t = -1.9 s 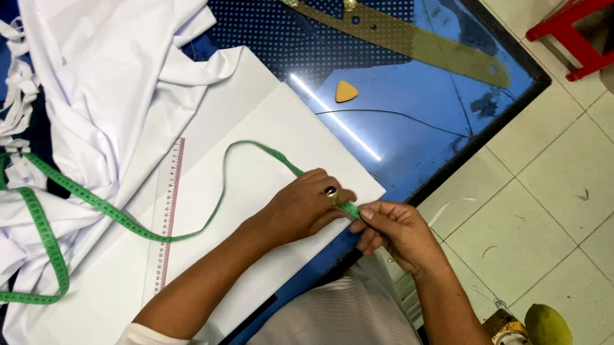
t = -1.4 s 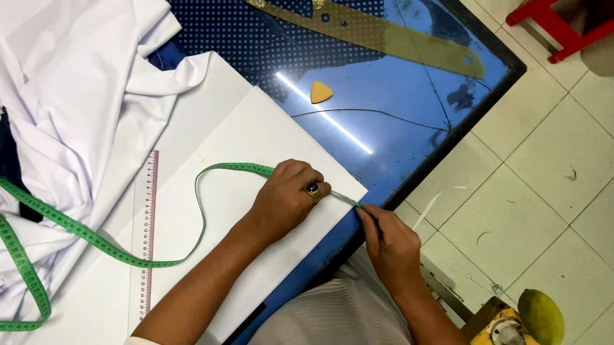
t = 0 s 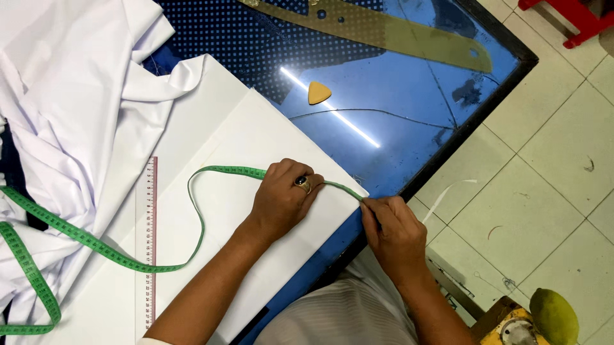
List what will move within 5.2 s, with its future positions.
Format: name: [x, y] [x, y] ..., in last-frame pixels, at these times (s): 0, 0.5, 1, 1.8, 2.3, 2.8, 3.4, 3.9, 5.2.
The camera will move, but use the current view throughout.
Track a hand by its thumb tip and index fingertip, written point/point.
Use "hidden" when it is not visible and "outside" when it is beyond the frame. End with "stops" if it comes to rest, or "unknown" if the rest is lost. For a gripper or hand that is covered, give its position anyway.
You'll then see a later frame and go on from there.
green measuring tape: [77, 234] [79, 238] [67, 238] [63, 230] [59, 230] [58, 232] [63, 232] stops
left hand: [319, 182]/[319, 181] [312, 182]/[310, 180] [311, 177]/[306, 183] [261, 164]/[259, 170] [257, 184]/[252, 196] [259, 171]/[257, 176] [261, 170]/[258, 182] [237, 182]/[236, 179] [238, 175]/[235, 178]
right hand: [365, 204]/[364, 203] [364, 204]/[362, 202] [325, 180]/[321, 175] [320, 178]/[318, 173] [319, 178]/[317, 173] [319, 178]/[318, 173] [295, 179]/[298, 164] [279, 167]/[270, 169] [280, 168]/[273, 169]

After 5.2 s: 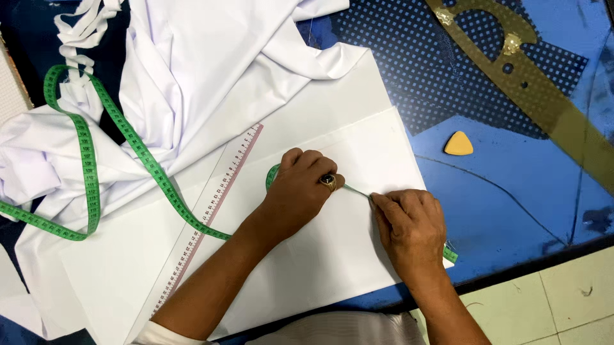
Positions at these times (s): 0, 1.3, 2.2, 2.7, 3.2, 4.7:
left hand: [334, 184]/[330, 186] [282, 146]/[283, 141] [306, 174]/[317, 171] [304, 165]/[298, 170] [302, 163]/[297, 165] [294, 166]/[291, 171]
right hand: [382, 200]/[376, 199] [355, 188]/[347, 189] [348, 187]/[344, 184] [351, 188]/[346, 190] stops

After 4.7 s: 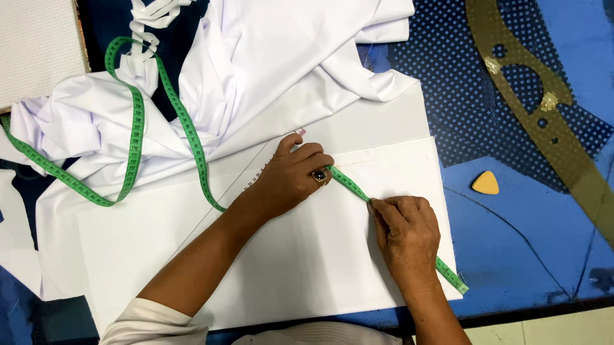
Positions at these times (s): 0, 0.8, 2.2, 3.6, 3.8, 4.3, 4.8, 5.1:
yellow triangular tailor's chalk: [485, 184] [485, 184] [485, 184] [364, 161] [354, 163] [355, 162] [363, 167] [359, 171]
left hand: [327, 173]/[323, 177] [329, 173]/[323, 176] [337, 165]/[328, 169] [337, 163]/[329, 168] [338, 166]/[329, 172] [334, 165]/[327, 178] [340, 174]/[333, 180] [339, 180]/[332, 186]
right hand: [378, 203]/[374, 205] [378, 203]/[374, 204] [378, 203]/[375, 204] [362, 164]/[366, 153] [357, 161]/[359, 152] [355, 158]/[356, 148] [364, 164]/[363, 155] [361, 167]/[361, 158]

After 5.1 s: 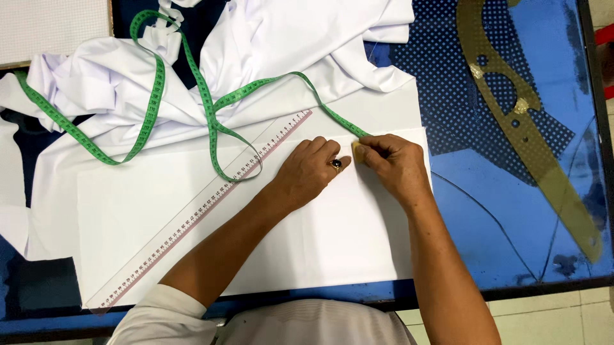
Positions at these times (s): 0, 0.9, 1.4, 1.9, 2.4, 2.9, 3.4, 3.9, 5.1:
green measuring tape: [207, 101] [207, 101] [207, 101] [207, 101] [207, 101] [195, 105] [117, 109] [127, 111] [127, 111]
yellow triangular tailor's chalk: [357, 150] [361, 162] [371, 174] [373, 182] [489, 212] [488, 221] [483, 223] [478, 215] [481, 217]
left hand: [337, 162]/[330, 168] [341, 172]/[329, 186] [346, 182]/[336, 194] [346, 185]/[338, 198] [303, 190]/[307, 164] [188, 166]/[192, 160] [4, 132]/outside [367, 203]/[348, 156] [294, 221]/[297, 214]
right hand: [358, 149]/[359, 142] [364, 164]/[362, 155] [375, 173]/[370, 164] [377, 181]/[370, 173] [489, 210]/[495, 198] [484, 220]/[489, 210] [483, 222]/[487, 211] [484, 212]/[493, 206] [488, 214]/[497, 209]

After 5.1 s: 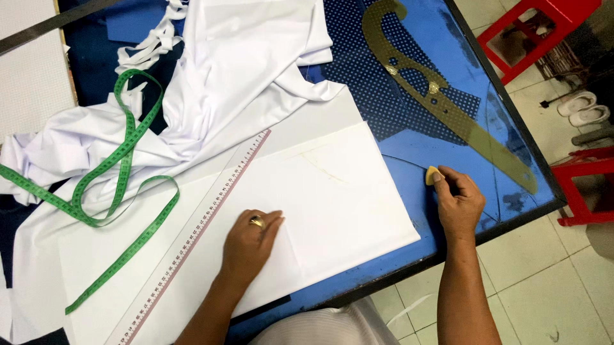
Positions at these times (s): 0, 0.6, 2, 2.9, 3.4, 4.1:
yellow triangular tailor's chalk: [433, 175] [435, 174] [432, 171] [341, 193] [339, 194] [336, 195]
clear ruler with red edge: [190, 237] [190, 237] [183, 247] [345, 265] [339, 260] [338, 268]
left hand: [281, 221]/[282, 214] [283, 226]/[282, 220] [199, 232]/[176, 239] [360, 274]/[333, 268] [351, 264]/[329, 261] [347, 268]/[326, 261]
right hand: [439, 173]/[444, 167] [441, 174]/[444, 167] [438, 172]/[442, 165] [346, 196]/[340, 191] [341, 195]/[338, 190] [336, 199]/[336, 191]

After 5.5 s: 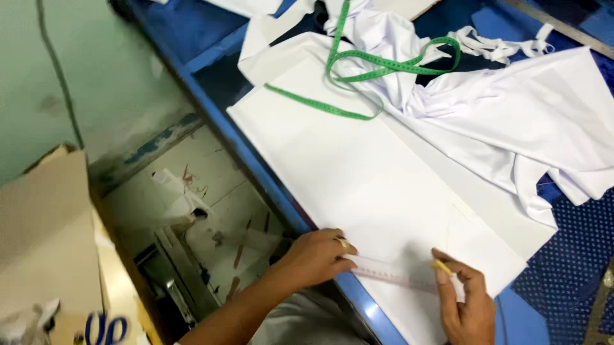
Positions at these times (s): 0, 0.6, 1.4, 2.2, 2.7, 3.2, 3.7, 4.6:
green measuring tape: [369, 58] [369, 58] [361, 49] [375, 106] [395, 128] [396, 128] [397, 130] [331, 119]
yellow triangular tailor's chalk: [441, 267] [398, 239] [385, 184] [387, 191] stops
clear ruler with red edge: [345, 263] [346, 211] [356, 172] [364, 181] stops
left hand: [353, 265]/[356, 255] [346, 194]/[349, 193] [273, 90]/[275, 76] [372, 284]/[357, 280] [367, 270]/[358, 263] [372, 277]/[367, 269] [373, 278]/[368, 273] [294, 177]/[293, 175]
right hand: [439, 275]/[444, 265] [391, 237]/[400, 237] [385, 182]/[395, 179] [369, 302]/[370, 303] outside [407, 341]/outside [408, 343]/outside [406, 339]/outside

